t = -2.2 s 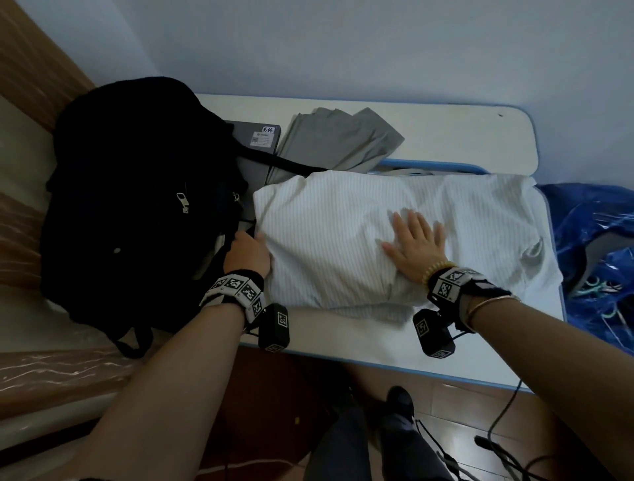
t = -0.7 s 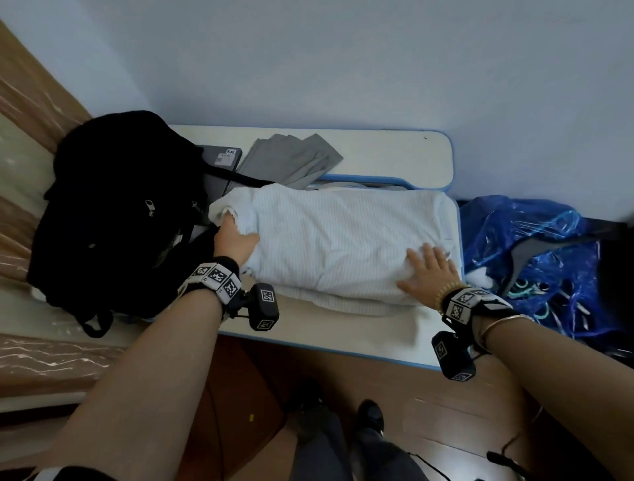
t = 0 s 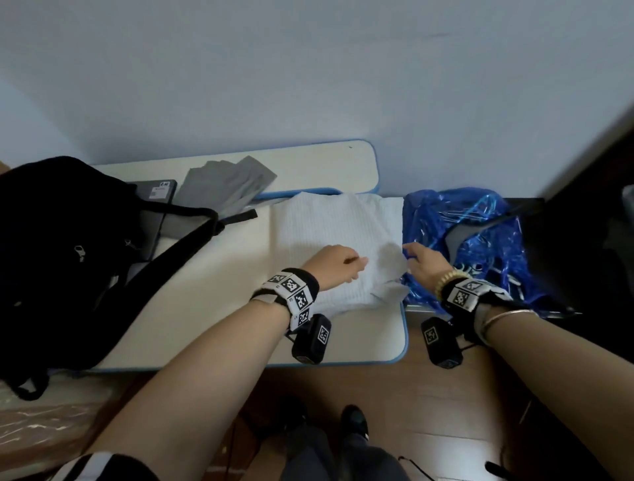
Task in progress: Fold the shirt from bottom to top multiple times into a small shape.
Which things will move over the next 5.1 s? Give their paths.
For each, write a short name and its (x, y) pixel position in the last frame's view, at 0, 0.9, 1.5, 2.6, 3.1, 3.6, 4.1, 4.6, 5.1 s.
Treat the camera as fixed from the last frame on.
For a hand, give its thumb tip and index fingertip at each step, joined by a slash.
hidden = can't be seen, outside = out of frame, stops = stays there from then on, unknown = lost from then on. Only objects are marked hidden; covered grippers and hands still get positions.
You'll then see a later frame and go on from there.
white striped shirt: (339, 243) (339, 253) (346, 263) (341, 253) (340, 260) (327, 245) (329, 250) stops
left hand: (366, 258)/(362, 268) (317, 255)/(303, 260) (338, 215)/(338, 206) (357, 184)/(346, 190) (347, 199)/(351, 193) (352, 245)/(355, 230) (374, 294)/(377, 264) (347, 279)/(346, 255) (350, 300)/(371, 269)
right hand: (410, 261)/(406, 247) (381, 245)/(396, 228) (395, 210)/(394, 217) (375, 194)/(385, 198) (372, 218)/(384, 227) (363, 251)/(388, 275) (384, 287)/(392, 288) (358, 275)/(371, 285) (381, 278)/(388, 271)

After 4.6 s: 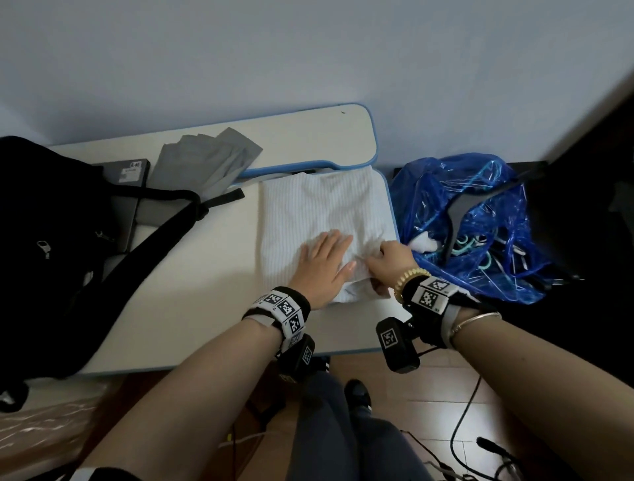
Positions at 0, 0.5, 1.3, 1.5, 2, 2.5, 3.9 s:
white striped shirt: (325, 230) (325, 232) (324, 232) (326, 234) (323, 236) (323, 244) (323, 239)
left hand: (349, 263)/(347, 235) (353, 284)/(374, 249) (345, 264)/(342, 234) (309, 256)/(318, 231) (299, 298)/(297, 257) (284, 248)/(278, 235) (328, 279)/(346, 256)
right hand: (361, 257)/(376, 267) (386, 259)/(392, 250) (372, 229)/(386, 221) (376, 225)/(372, 201) (343, 272)/(335, 248) (357, 239)/(355, 221) (325, 197)/(332, 186)

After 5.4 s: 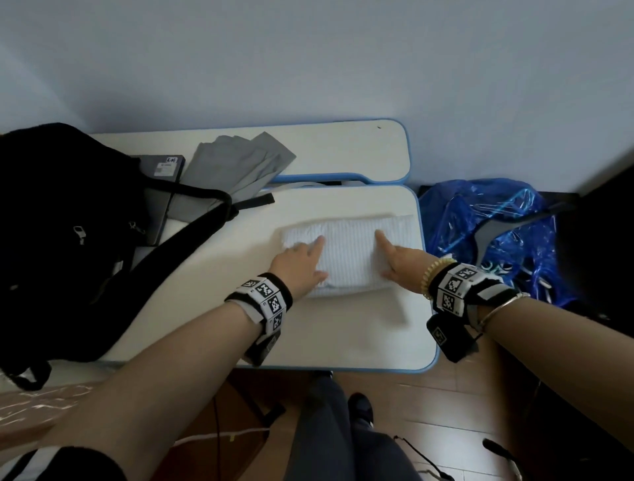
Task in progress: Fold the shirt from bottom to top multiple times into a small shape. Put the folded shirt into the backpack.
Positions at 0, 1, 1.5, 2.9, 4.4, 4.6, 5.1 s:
white striped shirt: (347, 254) (341, 257) (310, 293) (137, 340) (66, 334) (42, 341) (30, 335)
black backpack: (64, 238) (64, 238) (64, 238) (52, 235) (31, 232) (31, 230) (24, 230)
left hand: (325, 267)/(321, 231) (310, 255)/(297, 238) (277, 264)/(268, 254) (22, 335)/(33, 312) outside outside outside
right hand: (384, 267)/(380, 227) (370, 260)/(374, 213) (310, 286)/(305, 261) (108, 329)/(125, 311) (29, 306)/(56, 289) (5, 324)/(43, 296) (18, 388)/outside

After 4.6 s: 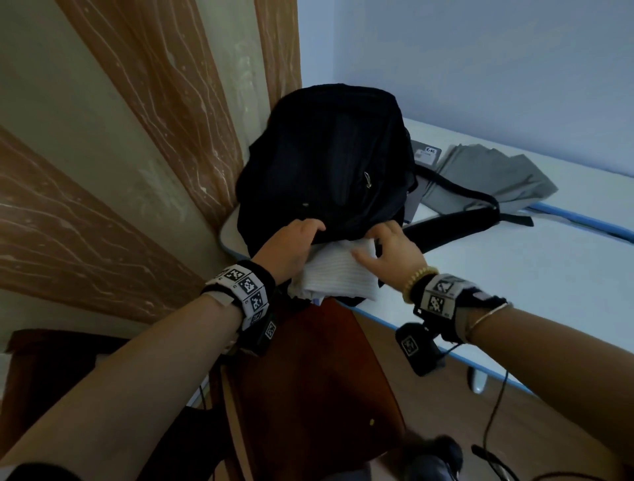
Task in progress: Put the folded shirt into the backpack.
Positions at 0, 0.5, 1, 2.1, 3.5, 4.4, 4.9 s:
white striped shirt: (337, 270) (333, 261) (364, 247) stops
brown wooden chair: (302, 387) (302, 387) (302, 387) (302, 387) outside outside outside
left hand: (314, 243)/(322, 225) (307, 237)/(319, 225) (306, 252)/(318, 243) (291, 383)/(292, 374) outside/(56, 480) outside outside
right hand: (354, 247)/(366, 234) (328, 302)/(308, 262) (311, 262)/(308, 250) (344, 369)/(327, 370) outside outside outside

